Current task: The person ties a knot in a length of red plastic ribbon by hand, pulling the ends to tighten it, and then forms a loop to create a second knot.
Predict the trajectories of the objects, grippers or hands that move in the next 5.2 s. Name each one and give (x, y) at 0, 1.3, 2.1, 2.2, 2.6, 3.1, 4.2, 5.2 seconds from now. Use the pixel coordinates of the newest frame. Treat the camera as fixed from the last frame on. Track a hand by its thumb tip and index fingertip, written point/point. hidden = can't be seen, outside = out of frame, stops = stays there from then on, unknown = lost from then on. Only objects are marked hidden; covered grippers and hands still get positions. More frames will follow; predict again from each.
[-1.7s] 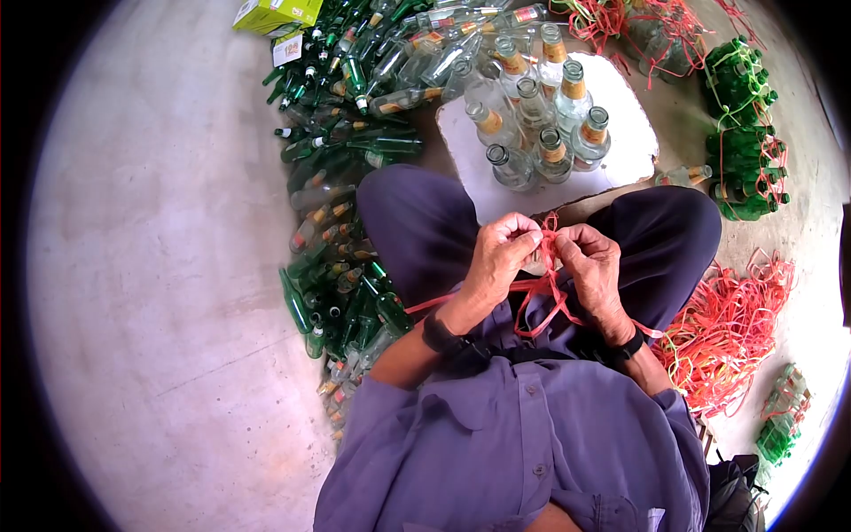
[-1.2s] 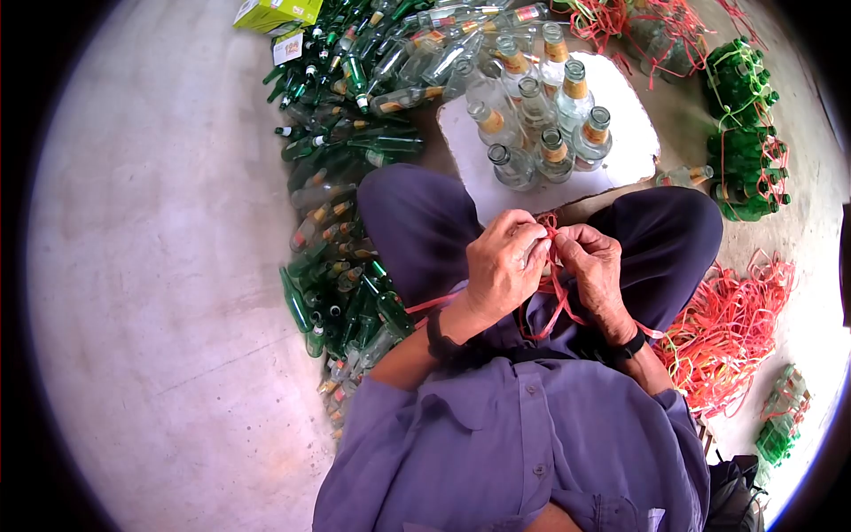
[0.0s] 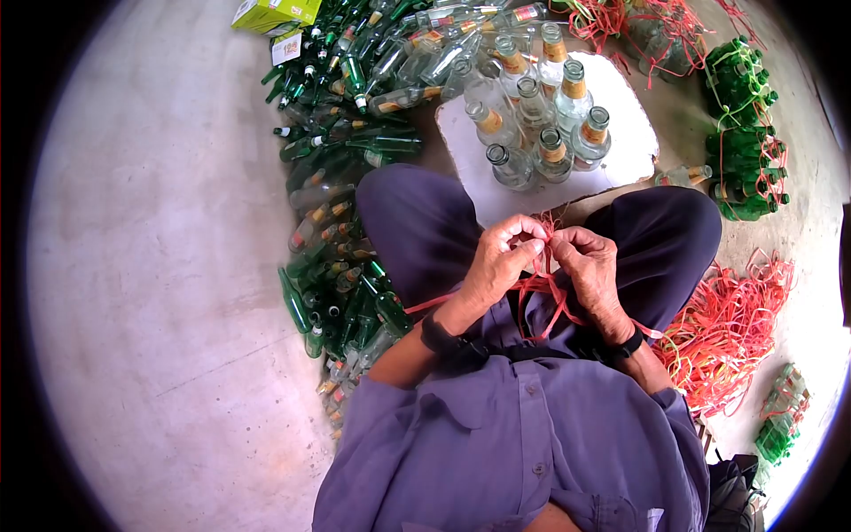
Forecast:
red plastic ribbon: (547, 266) (545, 267) (547, 270) (546, 268) (542, 269) (540, 273) (523, 283) (529, 274)
left hand: (542, 242)/(544, 240) (538, 238)/(543, 235) (538, 238)/(541, 234) (537, 239)/(540, 235) (534, 238)/(536, 237) (531, 237)/(533, 235) (522, 247)/(527, 245) (519, 241)/(519, 240)
right hand: (555, 239)/(551, 244) (553, 238)/(550, 245) (552, 240)/(554, 238) (550, 239)/(551, 240) (549, 237)/(549, 243) (550, 233)/(547, 244) (536, 254)/(532, 253) (538, 235)/(532, 242)

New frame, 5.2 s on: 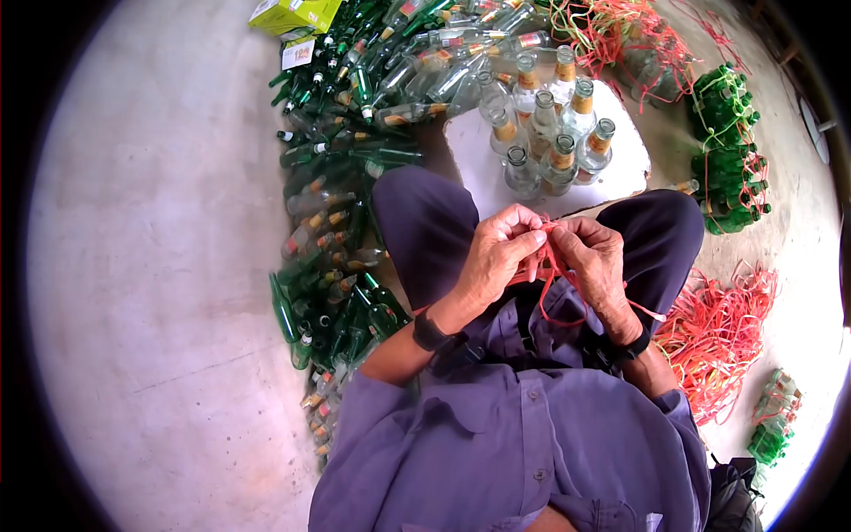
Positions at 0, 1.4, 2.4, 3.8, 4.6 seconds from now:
red plastic ribbon: (549, 261) (546, 249) (531, 261) (542, 259) (541, 258)
left hand: (542, 229)/(542, 228) (534, 223)/(537, 222) (470, 167)/(483, 174) (531, 243)/(536, 238) (518, 242)/(523, 238)
right hand: (557, 225)/(550, 233) (556, 217)/(552, 227) (542, 261)/(547, 266) (563, 226)/(560, 228) (572, 221)/(564, 221)

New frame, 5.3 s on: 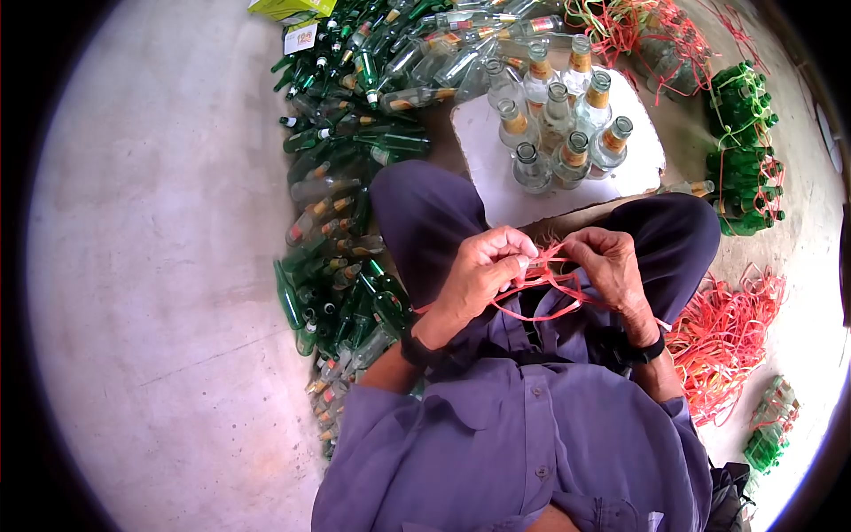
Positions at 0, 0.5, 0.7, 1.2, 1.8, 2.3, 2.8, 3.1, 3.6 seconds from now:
red plastic ribbon: (547, 270) (547, 268) (550, 268) (546, 276) (552, 258) (555, 257) (564, 257) (555, 257) (551, 258)
left hand: (525, 256)/(533, 250) (519, 250)/(525, 244) (524, 251)/(529, 242) (535, 262)/(542, 249) (535, 238)/(538, 219) (547, 251)/(543, 245) (556, 254)/(550, 255) (549, 232)/(548, 231) (553, 229)/(555, 231)
right hand: (571, 239)/(567, 247) (635, 219)/(627, 218) (614, 244)/(607, 248) (552, 261)/(544, 262) (564, 244)/(560, 247) (563, 247)/(557, 246) (572, 237)/(567, 241) (571, 239)/(566, 243) (564, 240)/(560, 244)

